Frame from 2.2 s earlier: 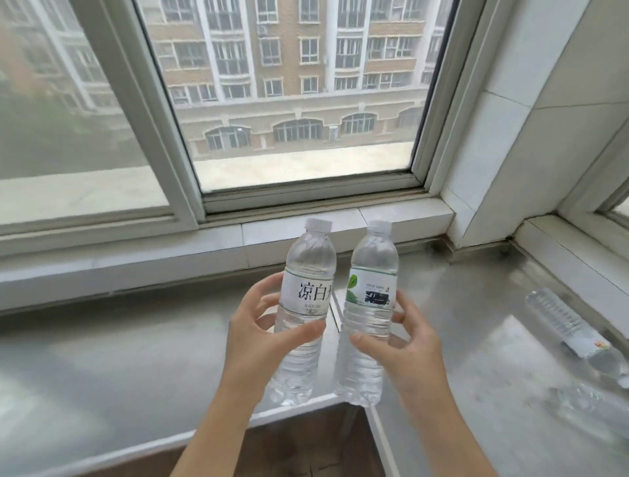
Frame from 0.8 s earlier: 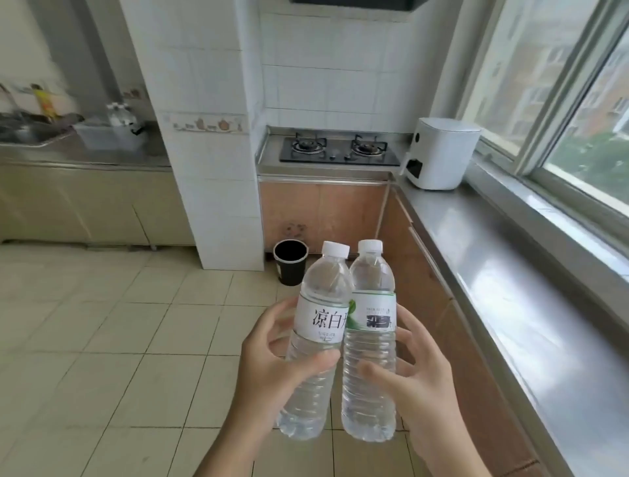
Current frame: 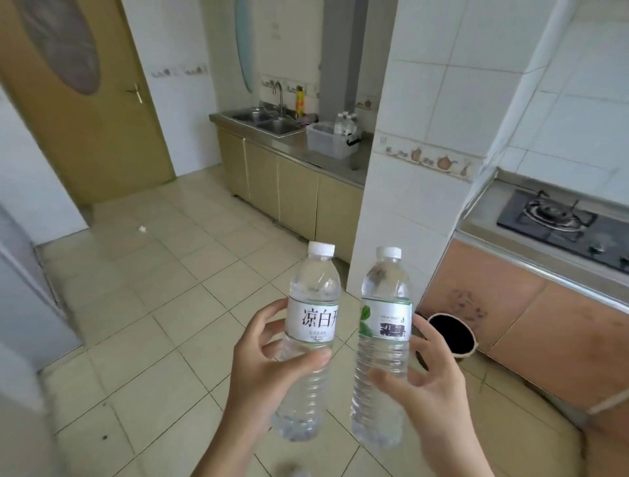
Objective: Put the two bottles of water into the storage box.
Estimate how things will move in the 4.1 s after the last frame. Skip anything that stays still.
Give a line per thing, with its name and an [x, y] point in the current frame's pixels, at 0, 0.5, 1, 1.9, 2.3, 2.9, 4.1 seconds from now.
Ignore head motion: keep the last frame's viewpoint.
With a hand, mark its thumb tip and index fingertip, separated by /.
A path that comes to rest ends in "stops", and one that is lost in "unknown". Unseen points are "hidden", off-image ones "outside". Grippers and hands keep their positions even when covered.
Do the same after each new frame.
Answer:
water bottle with black characters on white label: [309, 341] [289, 205] [292, 154] [291, 112] [315, 106] [340, 109] [333, 125]
water bottle with green leaf label: [383, 346] [334, 211] [320, 158] [311, 123] [331, 116] [348, 114] [342, 127]
left hand: [331, 361]/[298, 301] [302, 210]/[278, 188] [301, 156]/[283, 144] [297, 113]/[289, 107] [318, 110]/[313, 101] [339, 112]/[339, 108] [335, 127]/[334, 123]
right hand: [370, 384]/[401, 313] [326, 229]/[346, 193] [318, 172]/[326, 146] [306, 131]/[316, 116] [324, 121]/[336, 112] [339, 122]/[351, 111] [334, 129]/[347, 125]

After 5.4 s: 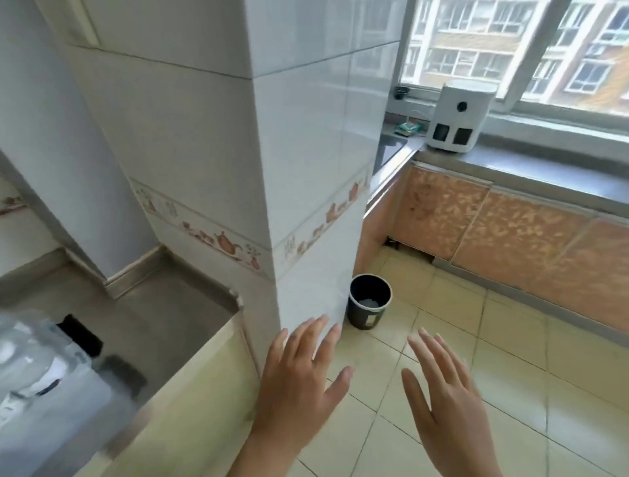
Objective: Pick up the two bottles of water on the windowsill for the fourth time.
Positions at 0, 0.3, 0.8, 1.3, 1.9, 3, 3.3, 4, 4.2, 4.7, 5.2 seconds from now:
left hand: [347, 367]/[336, 329] [463, 357]/[450, 321] [577, 287]/[568, 266] outside outside outside outside outside outside outside outside
right hand: [408, 372]/[409, 338] [542, 387]/[537, 356] outside outside outside outside outside outside outside outside outside

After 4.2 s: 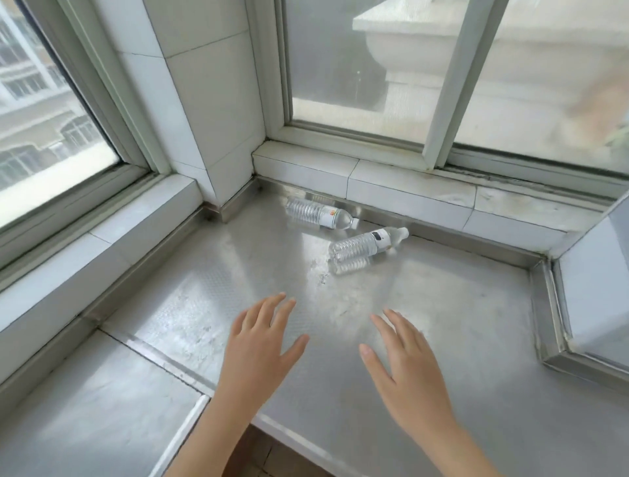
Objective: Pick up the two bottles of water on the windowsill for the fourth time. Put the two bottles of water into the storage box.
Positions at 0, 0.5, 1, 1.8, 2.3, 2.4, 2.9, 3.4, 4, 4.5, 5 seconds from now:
water bottle with red mark on white label: [321, 214] [321, 214] [323, 216] [311, 205] [347, 209] [363, 222] outside hidden hidden hidden hidden
water bottle with blacked-out label: [367, 245] [367, 245] [363, 241] [355, 230] [391, 241] [416, 262] outside hidden hidden hidden hidden
left hand: [304, 335]/[289, 307] [318, 232]/[309, 213] [312, 221]/[325, 202] [316, 215]/[312, 198] [348, 223]/[353, 201] [364, 238]/[371, 210] outside unknown
right hand: [368, 346]/[371, 315] [354, 243]/[364, 234] [351, 232]/[379, 240] [347, 225]/[374, 214] [372, 244]/[417, 215] [392, 265]/[449, 237] unknown

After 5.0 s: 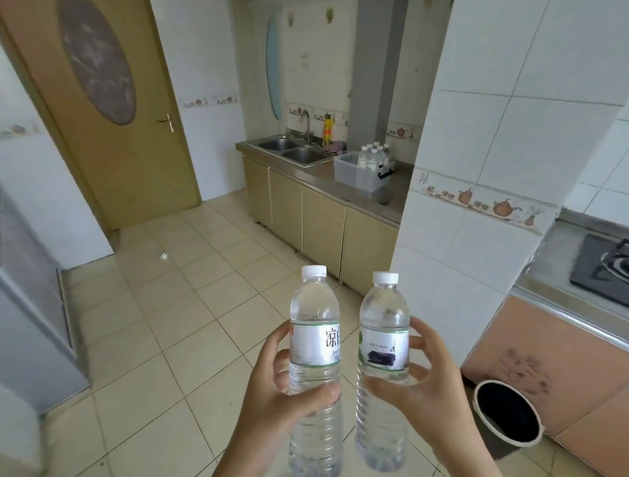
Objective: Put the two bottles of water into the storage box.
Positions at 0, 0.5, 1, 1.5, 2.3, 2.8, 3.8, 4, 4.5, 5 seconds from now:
water bottle with red mark on white label: [316, 370] [315, 212] [329, 166] [319, 144] [341, 125] [354, 135] [356, 146] [357, 148] [359, 152] [360, 153]
water bottle with blacked-out label: [382, 371] [351, 208] [355, 162] [338, 143] [351, 117] [360, 123] [363, 139] [360, 128] stops
left hand: [337, 401]/[304, 325] [326, 220]/[309, 192] [338, 169]/[322, 155] [325, 148]/[316, 136] [344, 130]/[341, 119] [355, 140]/[355, 130] [355, 151]/[358, 141] [356, 154]/[360, 143] [361, 166]/[363, 154] [361, 164]/[367, 153]
right hand: [366, 389]/[397, 321] [345, 231]/[365, 198] [350, 177]/[362, 158] [336, 156]/[348, 142] [349, 130]/[363, 118] [357, 137]/[369, 125] [362, 149]/[370, 143] [366, 137]/[369, 129] [358, 146]/[362, 142] [359, 148]/[362, 144]

